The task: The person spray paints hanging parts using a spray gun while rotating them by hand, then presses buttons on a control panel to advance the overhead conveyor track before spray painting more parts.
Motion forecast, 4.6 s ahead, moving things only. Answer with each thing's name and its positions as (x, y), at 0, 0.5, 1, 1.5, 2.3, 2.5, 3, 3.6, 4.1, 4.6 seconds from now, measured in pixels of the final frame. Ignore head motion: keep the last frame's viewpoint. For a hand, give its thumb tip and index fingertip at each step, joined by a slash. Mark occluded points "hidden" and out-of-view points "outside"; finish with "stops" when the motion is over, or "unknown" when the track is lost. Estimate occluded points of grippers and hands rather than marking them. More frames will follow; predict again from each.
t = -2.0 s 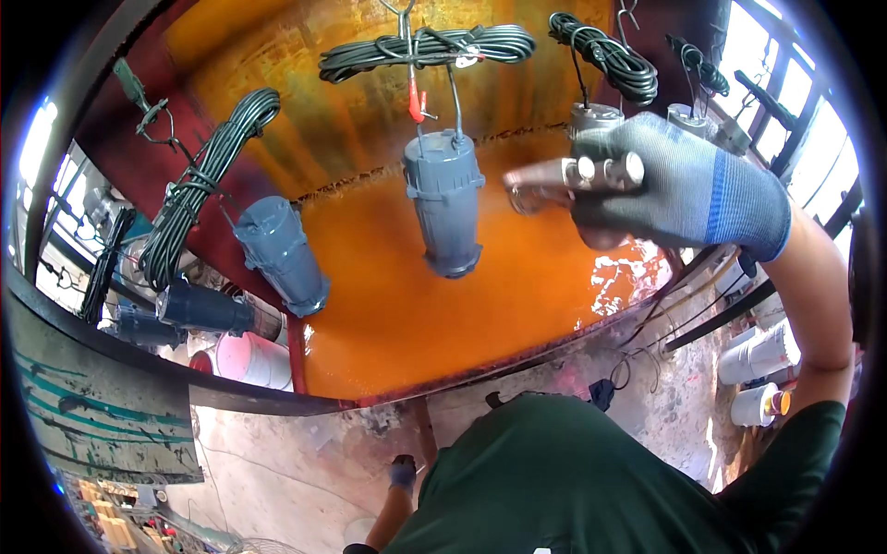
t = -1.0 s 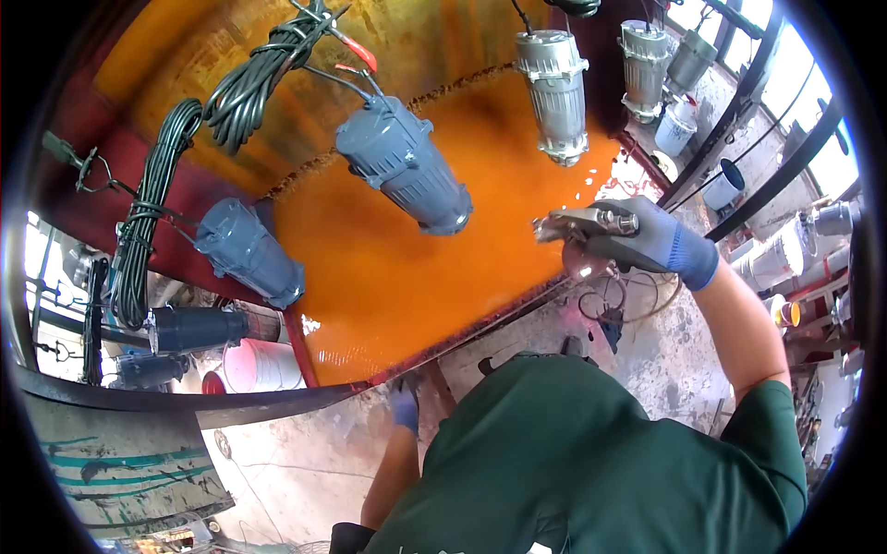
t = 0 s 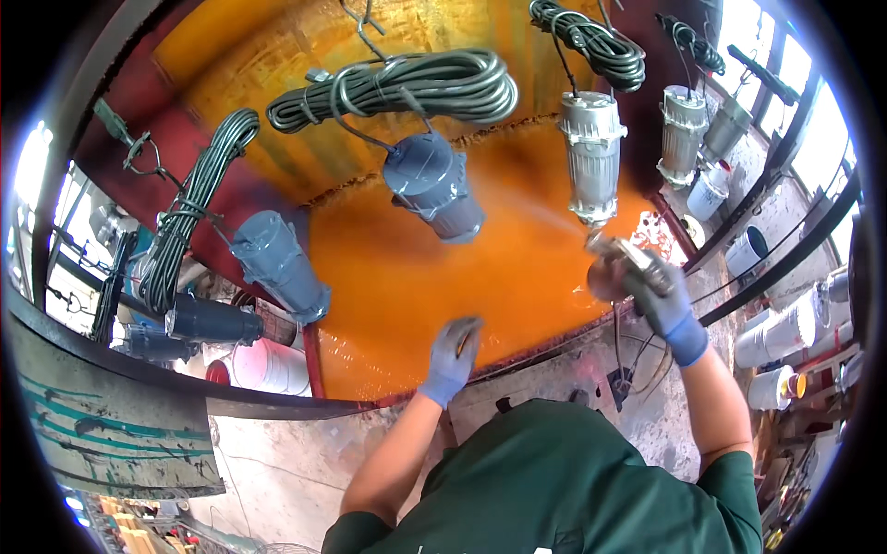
metal paint spray gun: (621, 259) (610, 292) (569, 320) (569, 332) (620, 362) (636, 360) (687, 289) (686, 287) (697, 264) (679, 270)
blue-grey pump with coiled cable: (432, 187) (429, 216) stops
silver ribbed pump with coiled cable: (592, 155) (592, 155) (592, 155) (592, 155) (592, 155) (592, 155) (592, 155) (614, 148) (590, 146) (632, 151)
left hand: (472, 340)/(473, 328) (425, 482)/(425, 483) (439, 453)/(442, 450) (436, 477)/(433, 481) (440, 472)/(442, 474) (438, 470)/(437, 470) (499, 289)/(479, 262) (619, 103)/(624, 63) (540, 86)/(535, 50) (687, 96)/(697, 57)
right hand: (618, 286)/(619, 275) (627, 311)/(622, 287) (580, 328)/(579, 310) (579, 341)/(579, 327) (619, 373)/(621, 361) (631, 368)/(634, 360) (677, 298)/(678, 293) (689, 295)/(689, 293) (694, 276)/(695, 278) (681, 283)/(680, 283)

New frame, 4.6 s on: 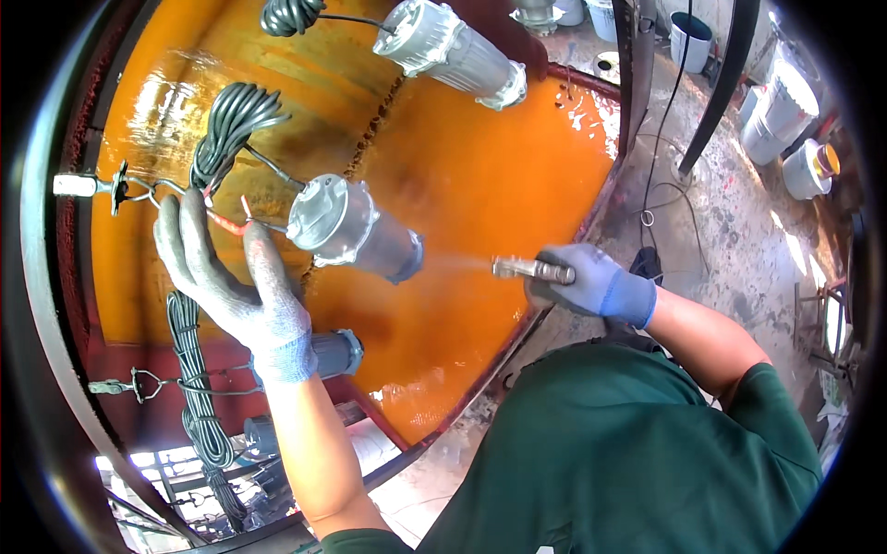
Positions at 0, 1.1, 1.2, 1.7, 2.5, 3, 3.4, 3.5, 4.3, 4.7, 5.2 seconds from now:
metal paint spray gun: (534, 270) (514, 207) (518, 233) (527, 213) (520, 237) (516, 231) (510, 210) (511, 218) (536, 237) (548, 202) (536, 250)
silver ribbed pump with coiled cable: (353, 229) (354, 208) (358, 209) (370, 224) (351, 215) (360, 234) (357, 226) (354, 221) (351, 220) (349, 229) (339, 230)
left hand: (253, 231)/(192, 195) (237, 315)/(194, 307) (232, 307)/(182, 297) (215, 312)/(187, 296) (211, 228)/(173, 221) (215, 173)/(180, 149) (186, 293)/(160, 274) (186, 300)/(165, 282) (203, 302)/(184, 298) (199, 312)/(177, 306) (201, 311)/(176, 310)
right hand: (538, 293)/(545, 283) (524, 222)/(533, 209) (531, 239)/(536, 223) (536, 243)/(543, 232) (527, 248)/(535, 242) (526, 249)/(533, 244) (518, 232)/(524, 229) (520, 230)/(526, 229) (551, 246)/(550, 230) (556, 231)/(560, 216) (549, 253)/(551, 242)

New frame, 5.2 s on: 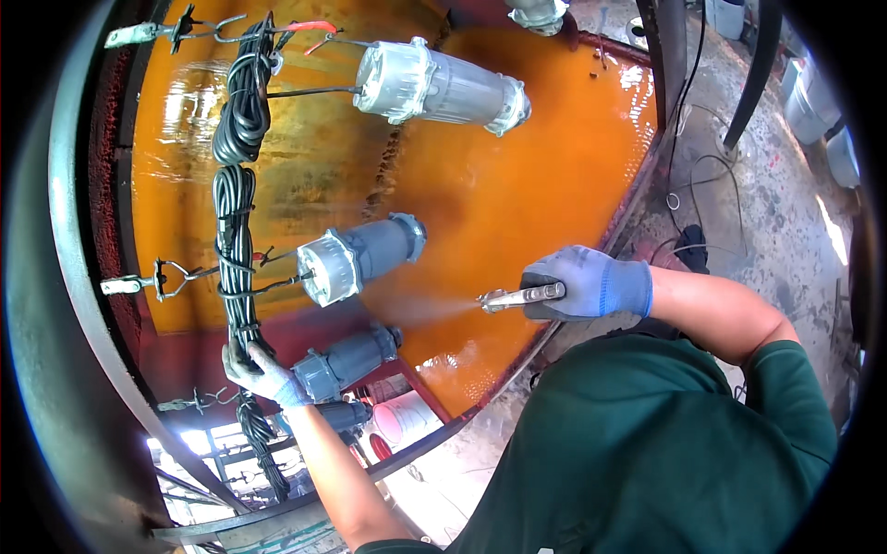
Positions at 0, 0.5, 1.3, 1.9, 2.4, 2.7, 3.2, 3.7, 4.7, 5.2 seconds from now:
metal paint spray gun: (521, 296) (532, 229) (498, 275) (522, 251) (545, 266) (518, 233) (535, 230) (537, 260) (552, 239) (537, 276)
silver ribbed pump with coiled cable: (359, 258) (368, 252) (372, 254) (366, 251) (373, 259) (375, 255) (375, 255) (370, 258) (371, 274) (366, 278)
left hand: (249, 342)/(228, 342) (235, 336)/(212, 331) (225, 317)/(219, 297) (232, 333)/(226, 314) (233, 354)/(226, 342) (236, 356)/(228, 349) (238, 353)/(230, 347) (237, 354)/(230, 348) (216, 341)/(205, 335) (209, 212)/(197, 197)
right hand: (533, 301)/(538, 287) (535, 256)/(543, 253) (510, 291)/(516, 276) (530, 272)/(538, 266) (549, 278)/(554, 269) (521, 252)/(525, 242) (532, 260)/(536, 250) (541, 280)/(542, 272) (549, 277)/(551, 264) (541, 293)/(543, 284)

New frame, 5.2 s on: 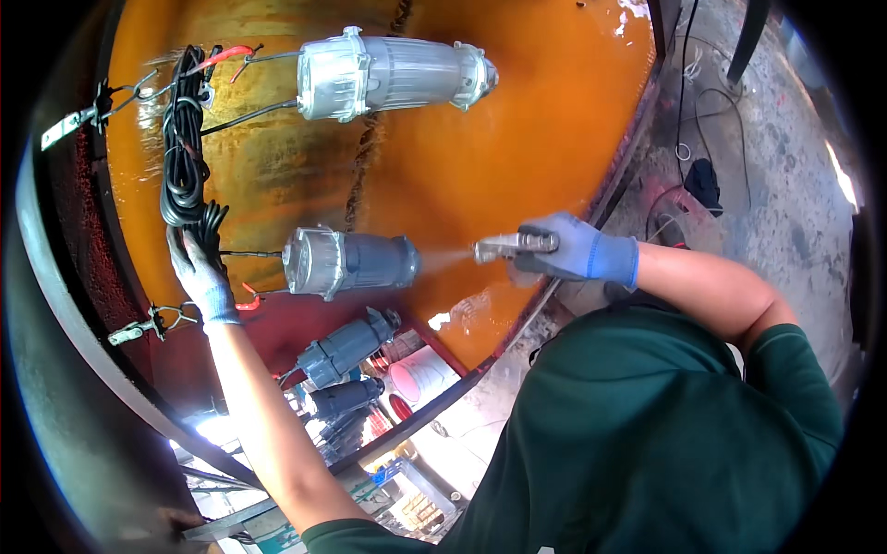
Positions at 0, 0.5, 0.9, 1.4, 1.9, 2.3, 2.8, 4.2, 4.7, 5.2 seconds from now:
metal paint spray gun: (514, 247) (519, 256) (511, 225) (516, 229) (529, 252) (517, 213) (495, 240) (542, 243) (488, 253) (466, 267)
silver ribbed pump with coiled cable: (349, 262) (353, 265) (353, 262) (350, 260) (349, 261) (347, 262) (343, 258) (332, 279) stops
left hand: (190, 232)/(177, 219) (194, 248)/(186, 238) (194, 270)/(182, 258) (204, 302)/(186, 291) (214, 338)/(202, 329) (221, 365)/(214, 356) (250, 375)/(233, 369) (384, 515)/(376, 526) (283, 466)/(257, 459) (256, 375)/(231, 363)
right hand: (519, 265)/(523, 254) (524, 256)/(532, 248) (517, 262)/(525, 248) (524, 246)/(532, 238) (539, 260)/(534, 240) (532, 230)/(535, 217) (510, 256)/(500, 243) (539, 252)/(524, 235) (498, 271)/(498, 258) (476, 284)/(475, 266)

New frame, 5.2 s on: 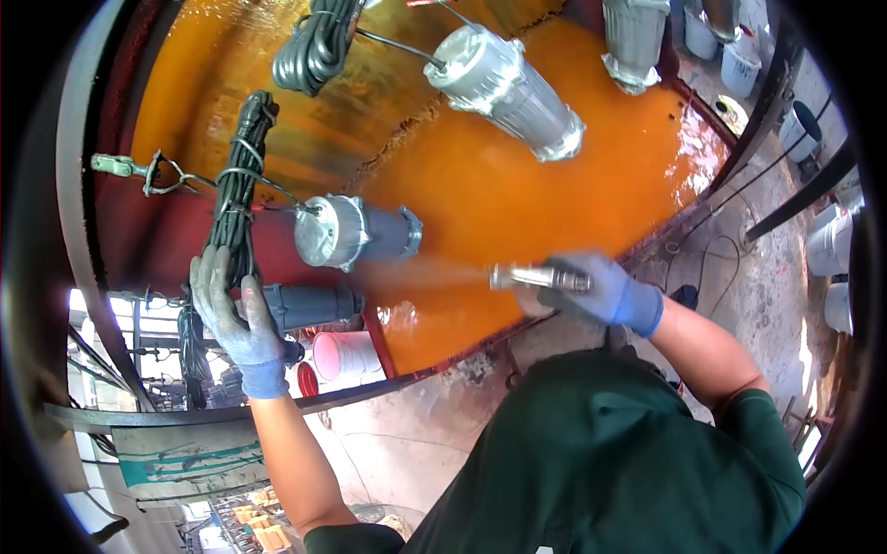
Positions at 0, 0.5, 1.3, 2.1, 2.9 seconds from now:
metal paint spray gun: (539, 280) (525, 269) (530, 264) (450, 181) (505, 211)
silver ribbed pump with coiled cable: (355, 231) (353, 222) (373, 219) (356, 215) (364, 228)
left hand: (247, 279)/(224, 248) (214, 289)/(196, 275) (204, 265)/(198, 241) (209, 283)/(205, 264) (216, 226)/(186, 203)
right hand: (542, 298)/(545, 283) (530, 282)/(536, 274) (537, 288)/(539, 277) (440, 223)/(454, 210) (498, 253)/(508, 235)

